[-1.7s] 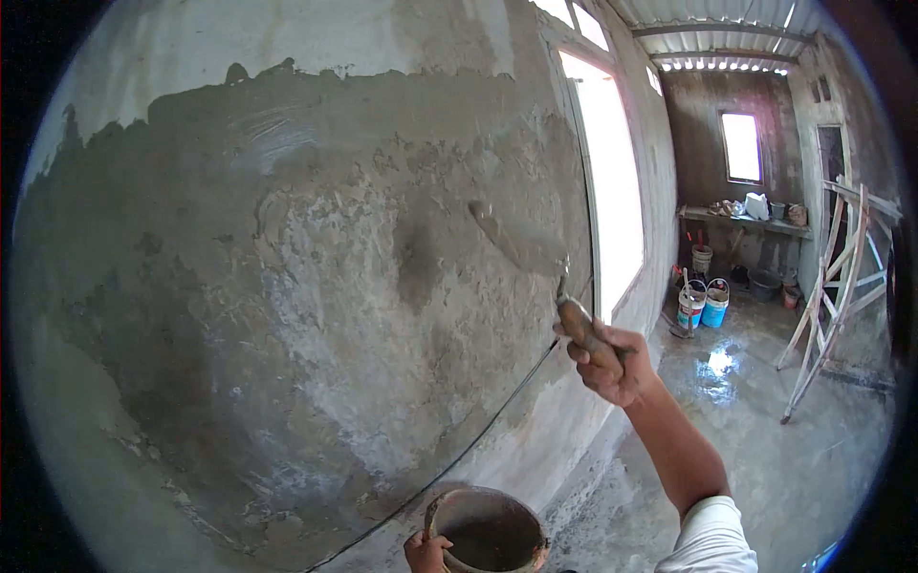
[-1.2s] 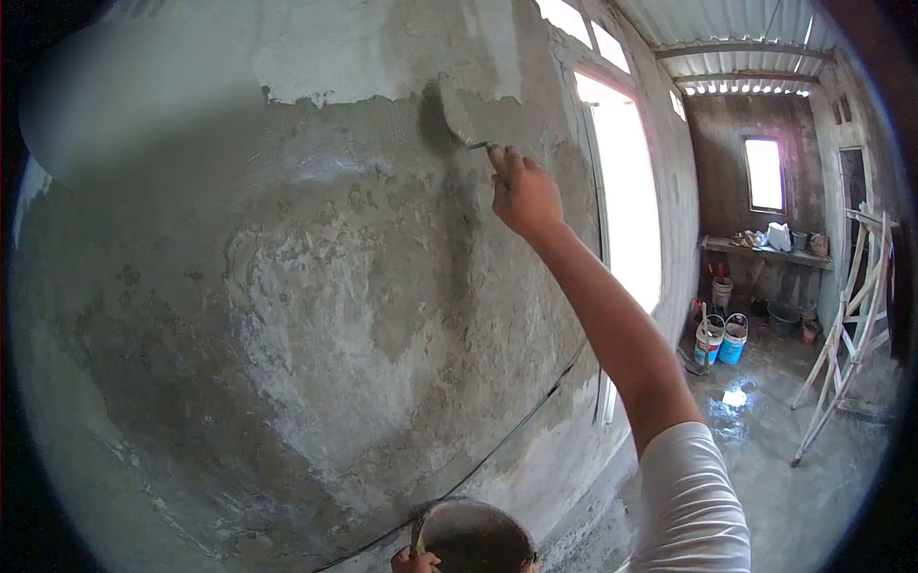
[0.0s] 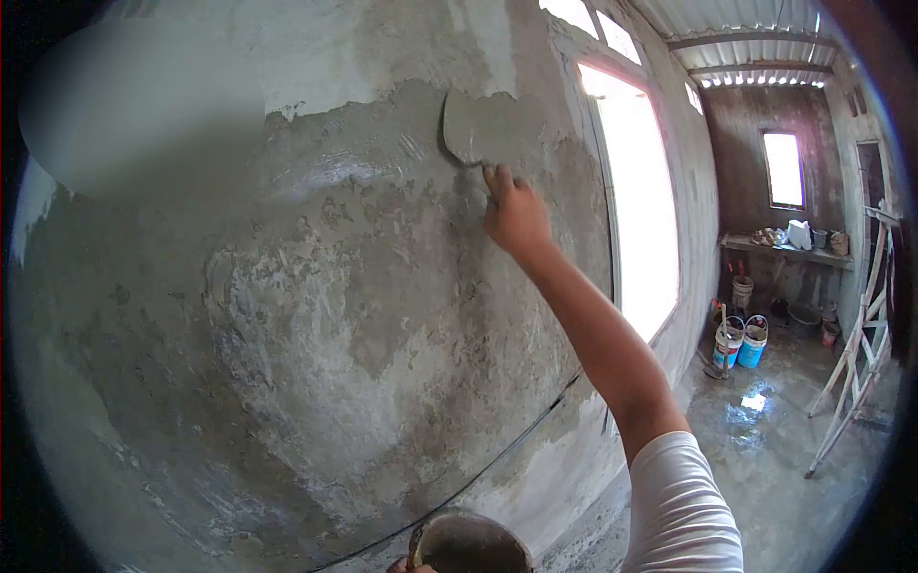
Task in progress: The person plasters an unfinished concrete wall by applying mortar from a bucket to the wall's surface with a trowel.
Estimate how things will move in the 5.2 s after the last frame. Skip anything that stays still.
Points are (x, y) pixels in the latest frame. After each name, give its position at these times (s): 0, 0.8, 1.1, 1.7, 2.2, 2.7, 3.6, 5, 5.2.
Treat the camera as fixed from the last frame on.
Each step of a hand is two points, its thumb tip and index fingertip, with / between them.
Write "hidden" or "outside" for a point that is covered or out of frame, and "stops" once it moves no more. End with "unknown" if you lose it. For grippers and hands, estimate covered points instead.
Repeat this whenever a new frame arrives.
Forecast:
mortar-coated plastic bucket: (469, 546) outside outside outside (635, 527) (637, 512) (625, 510) (638, 431) (636, 429)
wooden-handled trowel: (463, 138) (598, 526) outside outside (626, 557) (624, 531) (623, 532) (663, 224) (613, 132)
left hand: (428, 567)/(426, 560) outside outside outside (607, 537)/(607, 528) (606, 513)/(606, 507) (598, 497)/(593, 492) (608, 437)/(595, 432) (609, 441)/(597, 432)
right hand: (494, 207)/(493, 167) (616, 570)/(598, 563) outside outside (664, 556)/(647, 548) (659, 531)/(648, 524) (649, 513)/(644, 516) (680, 239)/(671, 249) (638, 166)/(630, 170)

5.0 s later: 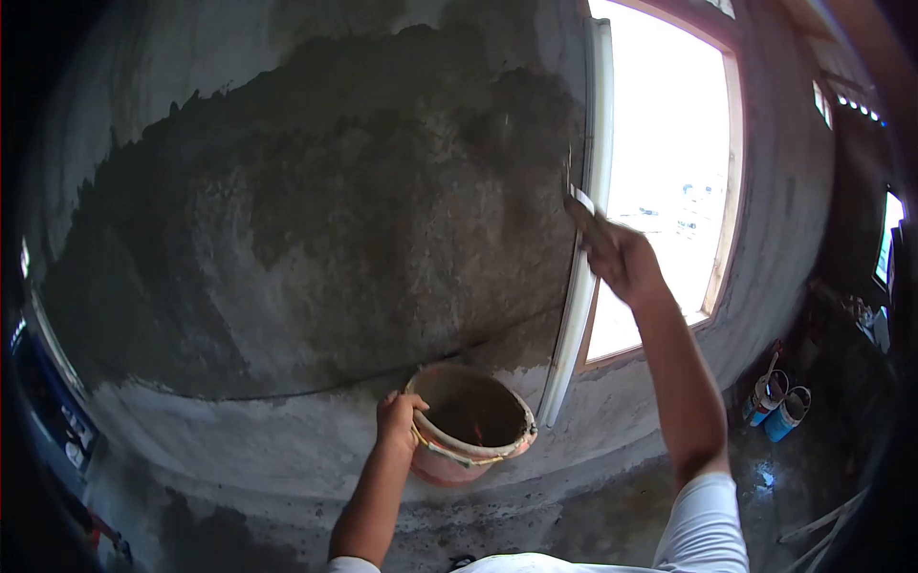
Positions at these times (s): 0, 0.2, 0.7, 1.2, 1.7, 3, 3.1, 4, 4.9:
mortar-coated plastic bucket: (468, 423) (471, 420) (453, 445) (437, 444) (413, 438) (372, 442) (371, 441) (371, 445) (358, 448)
wooden-handled trowel: (572, 186) (516, 56) (496, 128) (440, 100) (464, 30) (488, 81) (467, 79) (402, 104) (435, 65)
left hand: (420, 403)/(417, 391) (427, 409)/(428, 395) (418, 440)/(417, 428) (402, 443)/(401, 432) (376, 439)/(376, 434) (337, 447)/(337, 446) stops
right hand: (600, 215)/(582, 225) (555, 101)/(555, 107) (541, 197)/(535, 160) (476, 180)/(469, 137) (486, 82)/(486, 55) (473, 141)/(500, 106) (453, 141)/(480, 107) (404, 172)/(416, 140) unknown

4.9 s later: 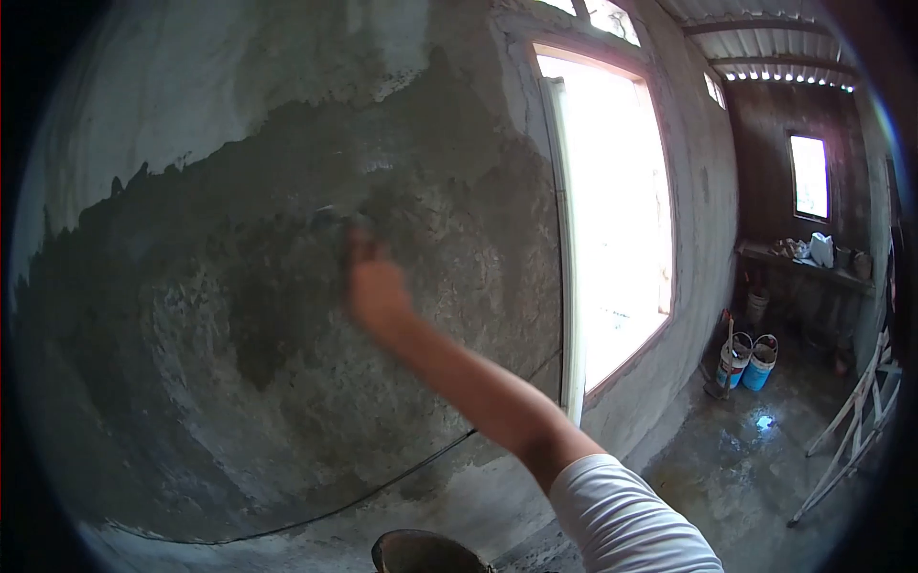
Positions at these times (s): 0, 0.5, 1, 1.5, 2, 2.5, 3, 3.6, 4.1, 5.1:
mortar-coated plastic bucket: (430, 556) (425, 561) (429, 564) (470, 558) (537, 569) outside outside outside (490, 544) (466, 529)
wooden-handled trowel: (436, 136) (459, 110) (216, 315) (506, 518) (563, 569) outside outside outside (550, 440) (361, 112)

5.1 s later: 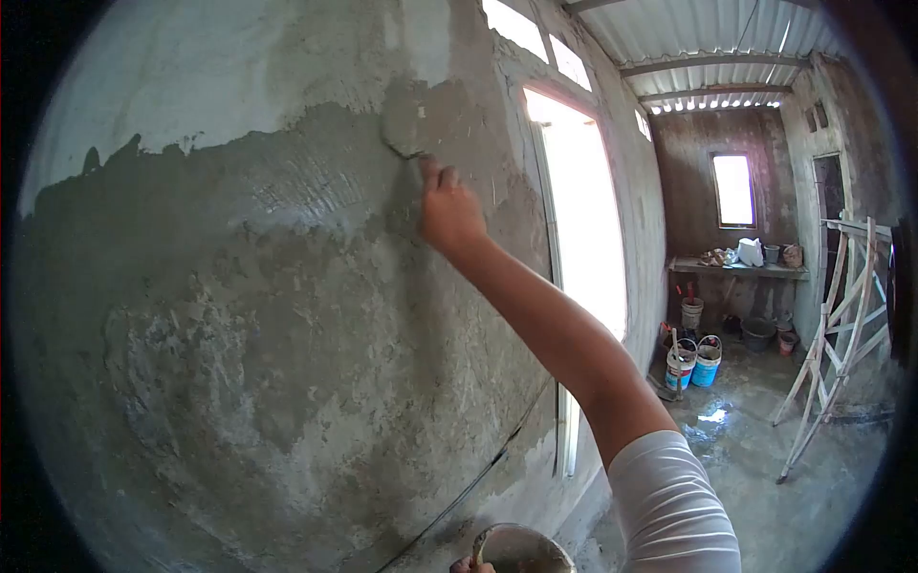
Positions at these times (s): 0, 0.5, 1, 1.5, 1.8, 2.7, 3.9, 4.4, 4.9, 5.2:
mortar-coated plastic bucket: (524, 552) (497, 538) (498, 548) (496, 561) (519, 560) (665, 537) (591, 557) outside outside (490, 567)
wooden-handled trowel: (406, 129) (453, 115) (448, 118) (262, 191) (484, 464) (669, 543) (636, 535) (543, 316) (421, 124) (358, 119)
left hand: (483, 552)/(486, 564) (455, 545)/(463, 555) (460, 558)/(459, 557) (464, 572)/(461, 572) (483, 570)/(480, 566) (635, 543)/(629, 542) (550, 562)/(541, 559) outside outside (438, 563)/(450, 568)
right hand: (438, 210)/(434, 171) (462, 174)/(468, 136) (458, 193)/(459, 145) (332, 283)/(315, 226) (567, 470)/(555, 447) (704, 545)/(695, 531) (689, 548)/(670, 556) (617, 391)/(595, 411) (438, 184)/(447, 159) (401, 199)/(401, 159)

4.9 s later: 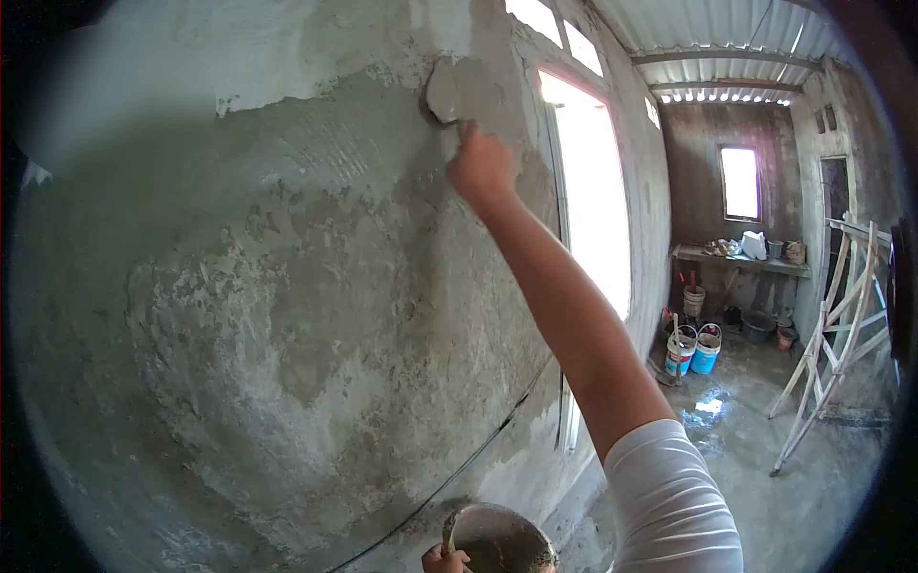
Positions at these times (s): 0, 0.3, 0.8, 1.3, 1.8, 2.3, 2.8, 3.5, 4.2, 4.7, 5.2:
mortar-coated plastic bucket: (499, 541) (496, 531) (470, 532) (476, 540) (468, 554) (472, 555) (474, 553) (475, 540) outside hidden hidden
wooden-handled trowel: (446, 99) (389, 90) (406, 80) (445, 85) (218, 118) (420, 113) (290, 84) (229, 109) (574, 569) hidden hidden
left hand: (452, 540)/(459, 551) (446, 526)/(457, 532) (431, 542)/(428, 539) (431, 541)/(427, 536) (424, 549)/(431, 554) (425, 546)/(435, 559) (429, 547)/(438, 557) (437, 550)/(434, 542) outside unknown
right hand: (460, 154)/(469, 132) (427, 165)/(428, 129) (415, 143)/(423, 118) (431, 145)/(452, 114) (274, 207)/(278, 145) (419, 174)/(433, 155) (316, 178)/(337, 119) (270, 195)/(274, 133) outside unknown

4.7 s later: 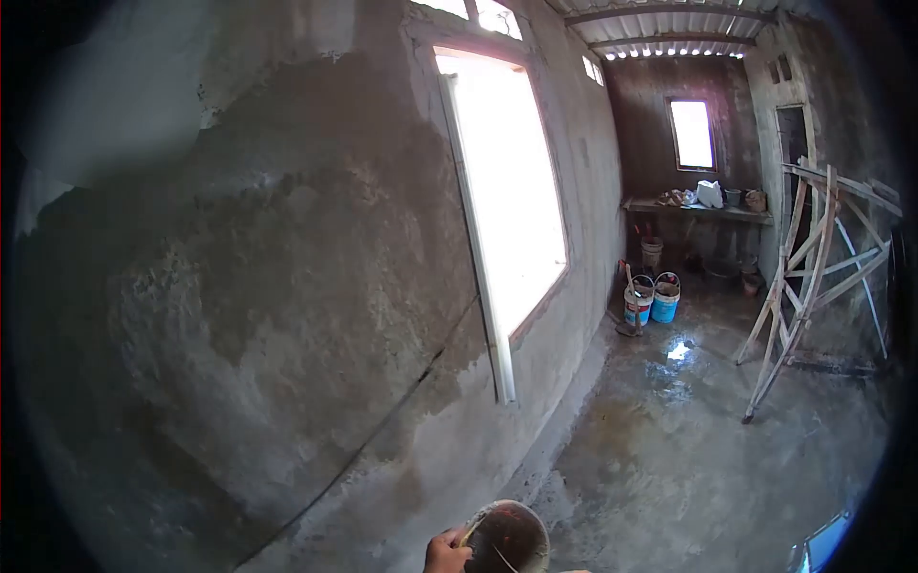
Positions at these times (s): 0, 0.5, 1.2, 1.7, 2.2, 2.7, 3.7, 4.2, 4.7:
mortar-coated plastic bucket: hidden hidden (544, 548) (535, 537) (542, 537) (491, 483) (470, 441) (462, 428) (466, 423)
wooden-handled trowel: hidden hidden (572, 553) (553, 536) (534, 547) (533, 478) (400, 104) (421, 130) (381, 89)

